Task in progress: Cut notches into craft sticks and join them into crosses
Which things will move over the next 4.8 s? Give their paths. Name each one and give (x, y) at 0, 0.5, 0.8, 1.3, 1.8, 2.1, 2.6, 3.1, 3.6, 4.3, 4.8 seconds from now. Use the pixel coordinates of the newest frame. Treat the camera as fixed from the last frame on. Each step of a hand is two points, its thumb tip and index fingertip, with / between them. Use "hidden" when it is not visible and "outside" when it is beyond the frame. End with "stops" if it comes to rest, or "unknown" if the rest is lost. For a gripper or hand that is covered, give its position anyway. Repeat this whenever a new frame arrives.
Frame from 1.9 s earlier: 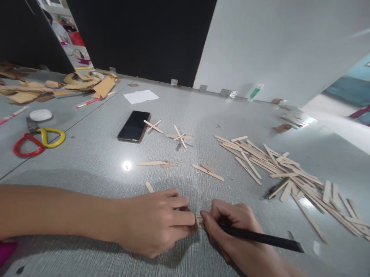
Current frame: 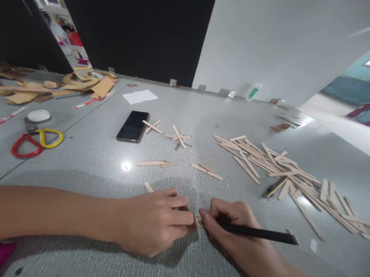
black pen: (256, 233) (256, 234) (256, 234) (256, 234) (258, 234) (258, 234) (259, 234) (270, 234) (266, 235) stops
short wooden craft stick: (198, 219) (198, 219) (197, 219) (198, 219) (198, 219) (199, 219) (200, 219) (202, 215) stops
left hand: (182, 235)/(193, 230) (185, 235)/(191, 229) (184, 234)/(191, 230) (183, 235)/(192, 228) (184, 234)/(193, 227) (184, 235)/(191, 229) (184, 235)/(191, 229) (179, 231)/(193, 229) (176, 231)/(196, 228) (179, 230)/(198, 228) (178, 228)/(198, 229)
right hand: (200, 208)/(222, 232) (199, 209)/(222, 232) (200, 209)/(222, 232) (201, 208)/(226, 230) (202, 207)/(227, 228) (203, 208)/(229, 227) (206, 208)/(232, 229) (208, 204)/(223, 232) (207, 204)/(222, 230) (209, 203)/(226, 230) (208, 203)/(225, 229)

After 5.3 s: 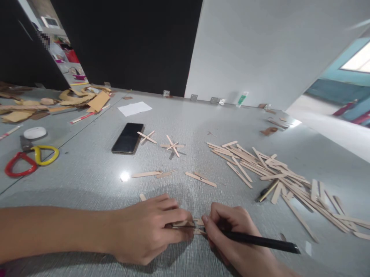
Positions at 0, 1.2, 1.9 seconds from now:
black pen: (257, 241) (262, 241) (237, 236)
short wooden craft stick: (198, 222) (189, 222) (191, 188)
left hand: (175, 241)/(194, 237) (166, 219)/(174, 221) (180, 193)/(179, 196)
right hand: (202, 212)/(221, 238) (207, 205)/(220, 230) (210, 211)/(209, 222)

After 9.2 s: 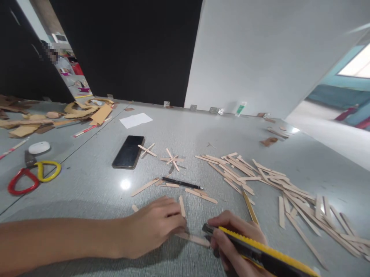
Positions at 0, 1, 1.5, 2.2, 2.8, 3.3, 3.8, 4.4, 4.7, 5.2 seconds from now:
yellow and black utility knife: (260, 252) (262, 257) (259, 255) (255, 259) (256, 260) (253, 255) (248, 258) (251, 263) (253, 264) (254, 262)
wooden craft stick: (194, 239) (200, 244) (196, 241) (197, 242) (197, 242) (197, 237) stops
left hand: (184, 225)/(184, 232) outside/(204, 252) (184, 266)/(200, 244) (190, 272)/(206, 246) (192, 271)/(206, 242) (192, 273)/(204, 234) outside/(200, 233) outside/(200, 234) (189, 276)/(200, 235) (190, 272)/(201, 234)
right hand: (210, 226)/(210, 237) (202, 224)/(211, 245) (201, 224)/(209, 243) (199, 226)/(209, 246) (198, 224)/(207, 245) (200, 219)/(204, 236) (198, 222)/(209, 242) (197, 223)/(210, 242) (201, 226)/(211, 247) (198, 219)/(206, 240)

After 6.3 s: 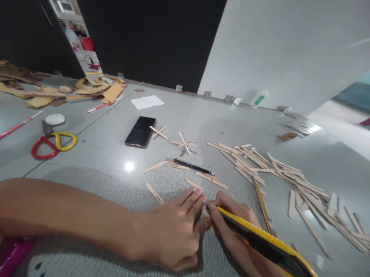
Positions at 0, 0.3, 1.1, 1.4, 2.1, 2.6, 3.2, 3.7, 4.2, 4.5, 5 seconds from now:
yellow and black utility knife: (263, 240) (260, 242) (270, 240) (270, 239) (261, 239) (261, 239) (281, 198) (270, 198) (273, 237) (268, 237) (262, 246)
wooden craft stick: (206, 212) (205, 212) (207, 214) (207, 214) (205, 211) (205, 210) (224, 211) (247, 206) (209, 206) (206, 205) (208, 213)
left hand: (202, 252)/(211, 212) (201, 253)/(208, 212) (200, 249)/(210, 213) (201, 250)/(211, 213) (200, 250)/(207, 214) (200, 248)/(207, 213) (190, 205)/(208, 181) (191, 206)/(208, 174) (200, 253)/(217, 218) (197, 247)/(215, 215) (201, 255)/(213, 214)
right hand: (211, 204)/(218, 220) (211, 205)/(216, 219) (211, 200)/(218, 223) (211, 201)/(215, 220) (208, 205)/(214, 219) (210, 206)/(220, 224) (229, 187)/(231, 203) (245, 187)/(242, 197) (224, 207)/(216, 203) (218, 206)/(214, 212) (215, 210)/(216, 214)

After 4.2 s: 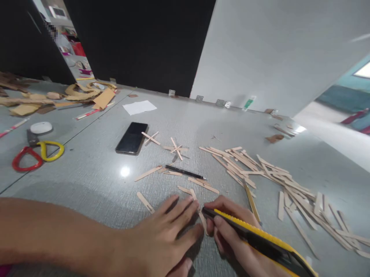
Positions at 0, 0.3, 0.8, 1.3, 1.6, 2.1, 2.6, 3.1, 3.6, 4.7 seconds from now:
yellow and black utility knife: (260, 242) (255, 242) (250, 252) (252, 252) (250, 253) (246, 248) (245, 245) (245, 245) (253, 238) (265, 250)
wooden craft stick: (200, 212) (196, 212) (199, 220) (199, 220) (200, 230) (197, 217) (197, 218) (197, 218) (197, 215) (205, 217)
left hand: (190, 263)/(207, 225) (188, 257)/(206, 221) (192, 265)/(204, 221) (190, 259)/(203, 221) (190, 268)/(207, 238) (188, 248)/(205, 222) (187, 251)/(207, 222) (188, 249)/(206, 223) (192, 248)/(209, 226) (196, 259)/(218, 229)
right hand: (213, 213)/(206, 209) (208, 213)/(205, 219) (205, 217)/(206, 221) (208, 219)/(209, 228) (213, 224)/(210, 232) (207, 216)/(204, 223) (206, 214)/(203, 222) (202, 211)/(201, 220) (215, 209)/(204, 213) (221, 206)/(222, 225)

